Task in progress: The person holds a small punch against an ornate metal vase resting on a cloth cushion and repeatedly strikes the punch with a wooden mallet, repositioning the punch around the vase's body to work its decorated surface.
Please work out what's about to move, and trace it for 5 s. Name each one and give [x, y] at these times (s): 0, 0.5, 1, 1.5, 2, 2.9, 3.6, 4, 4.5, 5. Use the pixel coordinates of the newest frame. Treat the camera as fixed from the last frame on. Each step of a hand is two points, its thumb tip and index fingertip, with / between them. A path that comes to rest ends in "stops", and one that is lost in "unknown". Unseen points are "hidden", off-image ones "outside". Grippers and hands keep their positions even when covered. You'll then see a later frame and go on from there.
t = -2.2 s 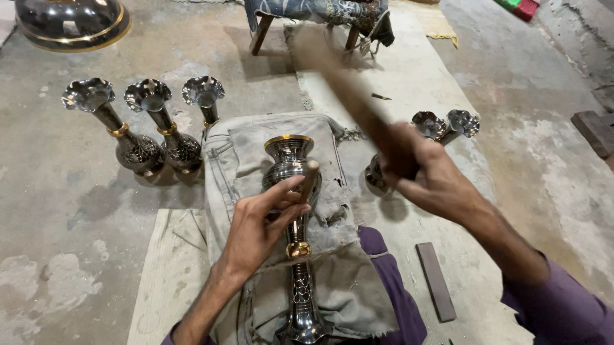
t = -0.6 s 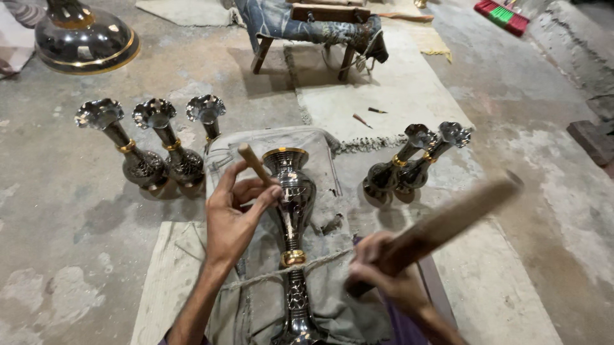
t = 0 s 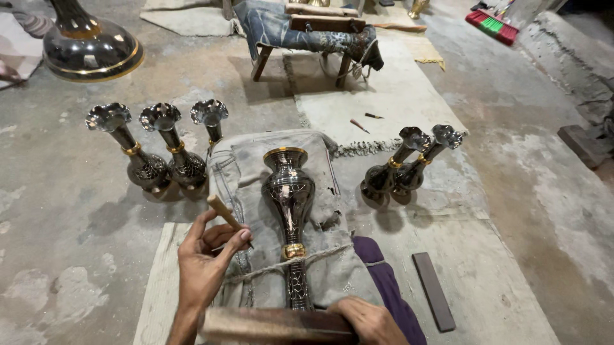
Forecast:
small wooden-handled punch: [228, 218] [224, 214] [261, 200] [273, 208] [278, 207] [271, 213] [273, 217] [281, 211] [283, 209] [306, 203]
long wooden mallet stick: [288, 326] [320, 333] [410, 230] [355, 178] [331, 143] [346, 153] [323, 161] [325, 154] [332, 160] [360, 175]
left hand: [242, 233]/[224, 209] [236, 228]/[220, 204] [274, 218]/[258, 190] [284, 227]/[273, 199] [288, 227]/[276, 199] [287, 227]/[268, 205] [289, 227]/[265, 206] [293, 227]/[273, 199] [296, 224]/[281, 199] [303, 222]/[305, 196]
right hand: [337, 326]/[334, 309] [313, 328]/[313, 319] [355, 271]/[365, 266] [383, 222]/[380, 182] [377, 170]/[353, 130] [364, 165]/[330, 136] [353, 165]/[313, 137] [360, 172]/[332, 128] [366, 179]/[345, 139] [377, 195]/[369, 162]

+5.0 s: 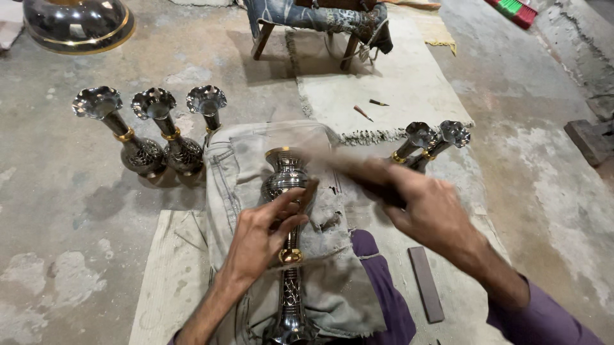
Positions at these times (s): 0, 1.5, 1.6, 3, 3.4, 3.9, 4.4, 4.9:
small wooden-handled punch: [306, 198] [282, 149] [288, 151] [301, 157] [321, 159] [337, 173] [308, 151] [314, 151]
long wooden mallet stick: [363, 172] [409, 174] [380, 165] [361, 120] [391, 124] [393, 190] [392, 195] [403, 148]
left hand: [301, 217]/[305, 192] [294, 168]/[279, 137] [298, 171]/[282, 138] [304, 170]/[303, 147] [314, 179]/[319, 149] [318, 190]/[337, 164] [306, 172]/[307, 145] [304, 174]/[313, 140]
right hand: [378, 193]/[373, 160] [376, 223]/[385, 198] [384, 219]/[393, 185] [404, 154]/[397, 108] [403, 185]/[410, 139] [401, 219]/[417, 177] [393, 234]/[403, 195] [427, 189]/[426, 140]

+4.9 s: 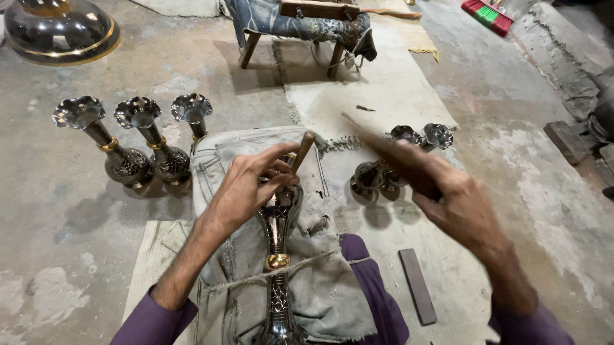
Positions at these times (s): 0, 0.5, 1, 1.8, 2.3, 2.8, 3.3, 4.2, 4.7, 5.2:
small wooden-handled punch: [300, 156] [290, 160] [278, 166] [289, 167] [306, 172] [318, 177] [329, 195] [311, 164] [305, 161] [297, 167]
long wooden mallet stick: [389, 151] [354, 135] [355, 148] [356, 148] [373, 140] [371, 174] [403, 199] [381, 159] [372, 128] [352, 96]
left hand: [291, 179]/[299, 145] [292, 179]/[288, 151] [287, 184]/[278, 159] [291, 185]/[286, 159] [296, 190]/[302, 158] [306, 197]/[320, 168] [307, 208]/[327, 188] [300, 188]/[308, 156] [300, 184]/[303, 152] [294, 189]/[295, 157]
right hand: [413, 191]/[410, 143] [396, 158]/[377, 113] [385, 153]/[361, 115] [380, 160]/[360, 124] [390, 189]/[400, 142] [396, 208]/[398, 174] [386, 227]/[398, 205] [415, 188]/[410, 149] [397, 158]/[386, 116] [386, 165]/[388, 99]

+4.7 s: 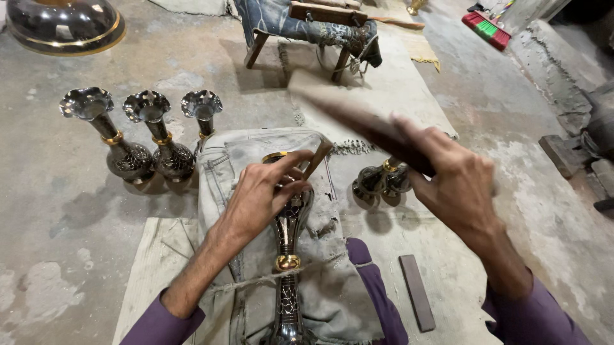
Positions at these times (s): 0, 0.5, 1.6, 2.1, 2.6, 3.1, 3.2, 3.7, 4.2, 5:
small wooden-handled punch: [314, 163] [305, 168] [291, 177] [301, 181] [322, 185] [327, 193] [327, 192] [333, 197] [314, 167] [320, 175]
long wooden mallet stick: [382, 132] [366, 100] [336, 119] [355, 159] [367, 170] [393, 200] [395, 191] [428, 218] [364, 216] [388, 152]
left hand: [308, 186]/[313, 154] [301, 191]/[304, 158] [296, 194]/[287, 165] [300, 193]/[300, 167] [309, 203]/[321, 174] [307, 205]/[328, 181] [307, 206]/[327, 180] [311, 214]/[334, 187] [300, 189]/[313, 155] [307, 197]/[317, 165]
right hand: [406, 164]/[396, 122] [397, 169]/[404, 104] [396, 152]/[382, 114] [395, 174]/[380, 144] [399, 205]/[402, 181] [402, 221]/[411, 205] [404, 221]/[412, 201] [396, 230]/[406, 220] [375, 245]/[378, 208] [414, 184]/[414, 149]

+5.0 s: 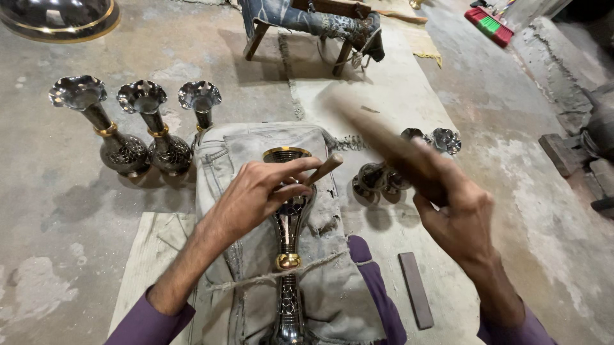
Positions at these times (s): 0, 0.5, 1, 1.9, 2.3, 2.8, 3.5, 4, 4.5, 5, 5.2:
small wooden-handled punch: [321, 172] [312, 171] [285, 175] [283, 191] [307, 188] [307, 194] [328, 199] [304, 173] [318, 177] stops
long wooden mallet stick: [391, 149] [379, 130] [346, 141] [365, 165] [373, 127] [376, 185] [381, 197] [389, 185] [403, 166] [396, 160] [380, 164]
left hand: [308, 194]/[319, 161] [302, 190]/[310, 159] [290, 193]/[285, 164] [288, 197]/[282, 177] [300, 203]/[304, 176] [299, 203]/[305, 186] [308, 211]/[331, 189] [295, 191]/[304, 157] [303, 199]/[318, 165] stops
right hand: [417, 182]/[418, 146] [416, 169]/[409, 129] [386, 156]/[373, 120] [379, 171]/[354, 133] [398, 176]/[400, 136] [415, 196]/[412, 170] [408, 214]/[412, 204] [401, 226]/[409, 189] [421, 213]/[430, 176] [421, 188]/[428, 153] [415, 186]/[417, 153]

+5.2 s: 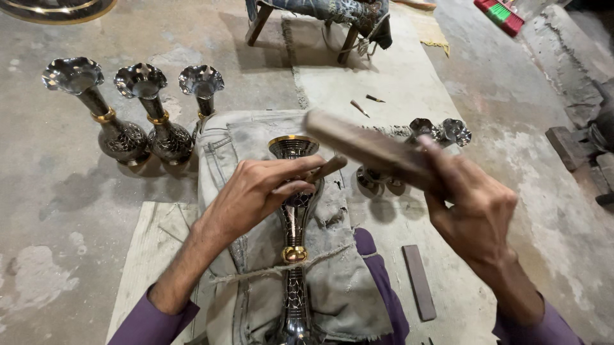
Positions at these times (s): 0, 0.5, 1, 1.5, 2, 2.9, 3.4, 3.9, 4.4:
small wooden-handled punch: [324, 171] [322, 169] [307, 168] [287, 177] [278, 183] [288, 176] [317, 184] [321, 201] [302, 161]
long wooden mallet stick: [389, 155] [387, 144] [375, 137] [345, 107] [346, 146] [309, 116] [396, 148] [388, 216] [389, 187]
left hand: [310, 190]/[321, 156] [308, 191]/[317, 158] [297, 188]/[298, 156] [288, 191]/[282, 162] [284, 190]/[272, 165] [291, 193]/[284, 163] [305, 196]/[316, 173] [299, 201]/[337, 200] [295, 184]/[299, 149]
right hand: [424, 178]/[428, 144] [421, 164]/[424, 129] [418, 155]/[412, 122] [412, 132]/[405, 80] [362, 148]/[326, 116] [374, 156]/[357, 116] [412, 184]/[421, 152] [417, 216]/[426, 205] [410, 223]/[411, 184]

